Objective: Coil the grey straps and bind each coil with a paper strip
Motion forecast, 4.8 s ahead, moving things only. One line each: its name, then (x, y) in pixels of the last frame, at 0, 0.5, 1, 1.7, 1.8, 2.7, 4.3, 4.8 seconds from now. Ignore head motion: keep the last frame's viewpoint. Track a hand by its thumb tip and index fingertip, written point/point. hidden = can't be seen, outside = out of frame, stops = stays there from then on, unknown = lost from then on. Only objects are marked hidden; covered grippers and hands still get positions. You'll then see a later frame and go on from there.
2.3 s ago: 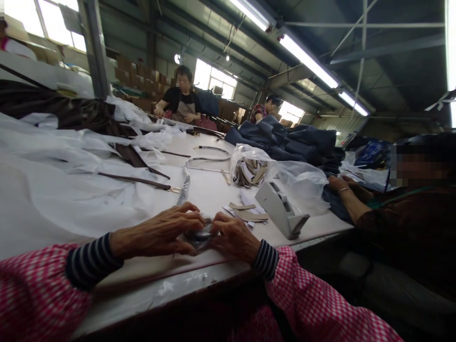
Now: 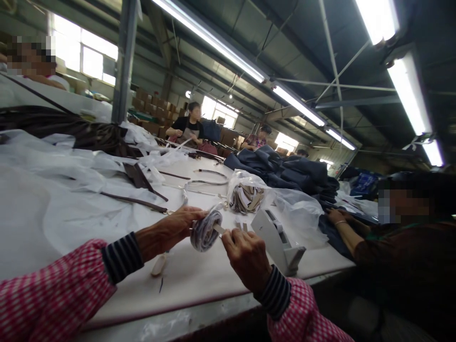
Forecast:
grey plastic-wrapped strap with clasp: (206, 231) (214, 248) (213, 260) (210, 260) (209, 261) (208, 246) hidden (205, 220)
beige and white paper strip: (220, 230) (219, 247) (213, 259) (216, 249) (213, 252) (208, 241) hidden (210, 221)
left hand: (215, 216)/(211, 225) (212, 249)/(208, 251) (212, 255)/(214, 256) (217, 246)/(214, 244) (217, 244)/(214, 241) (209, 265)/(210, 263) unknown
right hand: (228, 235)/(226, 236) (221, 260)/(215, 266) (216, 262)/(214, 265) (209, 261)/(209, 258) (210, 260)/(209, 258) (210, 257)/(206, 259) (300, 243)/(301, 247) (299, 237)/(304, 243)

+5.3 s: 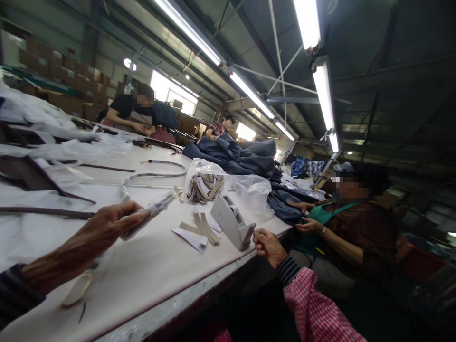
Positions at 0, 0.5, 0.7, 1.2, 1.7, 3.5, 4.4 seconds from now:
grey plastic-wrapped strap with clasp: (153, 218) (157, 217) (156, 218) (159, 220) (166, 219) hidden hidden
grey plastic-wrapped strap with clasp: (125, 188) (125, 188) (125, 188) (125, 188) (125, 188) (116, 197) (160, 253)
piece of clear tape: (254, 233) (197, 236) (165, 234) (166, 226) (168, 223) hidden hidden
right hand: (253, 234)/(261, 239) (203, 230)/(211, 239) (170, 225)/(179, 236) (165, 222)/(172, 235) (162, 235)/(167, 227) unknown

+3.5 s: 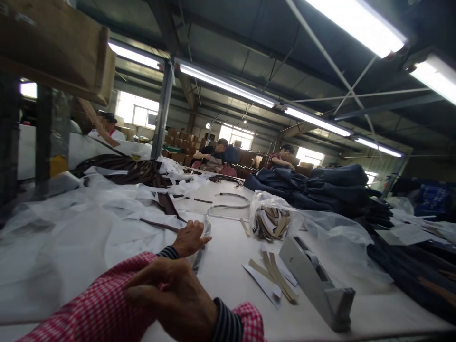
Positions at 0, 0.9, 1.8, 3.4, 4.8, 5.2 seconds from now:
grey plastic-wrapped strap with clasp: (206, 224) (241, 286) outside (319, 311) (311, 305) (318, 309)
left hand: (209, 240)/(205, 238) (188, 314)/(198, 290) (201, 317)/(199, 318) (283, 248)/(276, 257) (303, 305)/(288, 312) (298, 291)/(278, 296)
right hand: (110, 307)/(113, 303) (266, 207)/(261, 206) (292, 212)/(273, 219) outside/(335, 329) (315, 308)/(336, 340) (326, 330)/outside

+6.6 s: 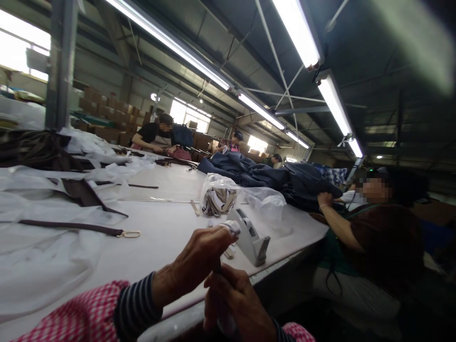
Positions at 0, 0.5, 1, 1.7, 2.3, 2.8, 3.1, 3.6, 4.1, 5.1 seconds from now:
grey plastic-wrapped strap with clasp: (229, 233) (238, 252) (219, 218) (237, 230) (221, 221) (235, 232) (225, 230) (214, 237) (212, 222) (204, 271)
left hand: (233, 242)/(235, 248) (241, 254)/(232, 272) (230, 209)/(232, 219) (237, 225)/(231, 251) (226, 208)/(231, 216) (237, 234)/(228, 251) (237, 215)/(231, 238) (230, 223)/(221, 245) (215, 203)/(219, 217) (206, 283)/(188, 289)
right hand: (210, 275)/(204, 286) (241, 247)/(244, 245) (203, 265)/(193, 264) (244, 219)/(242, 221) (213, 273)/(198, 277) (241, 223)/(244, 216) (234, 224)/(240, 209) (227, 233)/(234, 244) (221, 227)/(213, 236) (222, 278)/(219, 269)

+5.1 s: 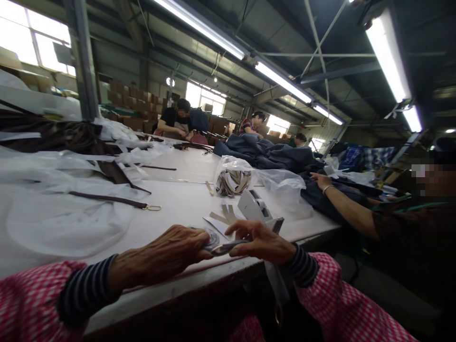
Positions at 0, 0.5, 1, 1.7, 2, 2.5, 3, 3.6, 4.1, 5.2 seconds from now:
grey plastic-wrapped strap with clasp: (212, 242) (178, 229) (172, 216) (164, 225) (164, 250) (162, 245) (171, 235) (173, 230) (153, 220) (150, 219)
beige and white paper strip: hidden hidden hidden hidden hidden hidden hidden hidden (207, 222) (168, 232)
right hand: (228, 250)/(227, 242) (187, 232)/(184, 227) (181, 218)/(180, 211) (180, 224)/(178, 224) (165, 266)/(164, 244) (170, 261)/(167, 237) (170, 248)/(171, 238) (199, 227)/(199, 223) (216, 223)/(215, 229) (179, 224)/(179, 212)

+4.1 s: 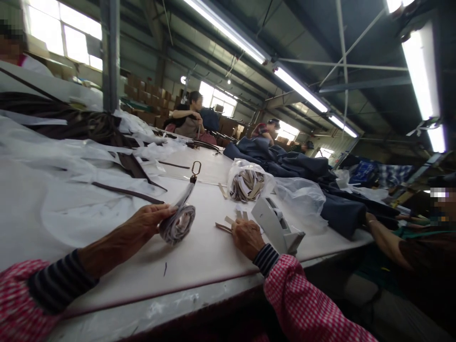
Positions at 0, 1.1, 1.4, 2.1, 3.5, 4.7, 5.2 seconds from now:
grey plastic-wrapped strap with clasp: (177, 222) (177, 222) (190, 227) (187, 244) (188, 233) (193, 238) (191, 231)
beige and white paper strip: (224, 228) (195, 237) (189, 236) (193, 234) (188, 244) (191, 250) (191, 241)
left hand: (179, 208)/(179, 219) (182, 215)/(180, 226) (189, 235)/(181, 240) (184, 250)/(187, 240) (188, 246)/(186, 250) (191, 250)/(191, 253) (189, 241)/(187, 244)
right hand: (234, 230)/(233, 235) (204, 230)/(203, 217) (200, 245)/(190, 251) (191, 248)/(190, 238) (196, 253)/(190, 256) (299, 228)/(299, 232) (309, 234)/(310, 240)

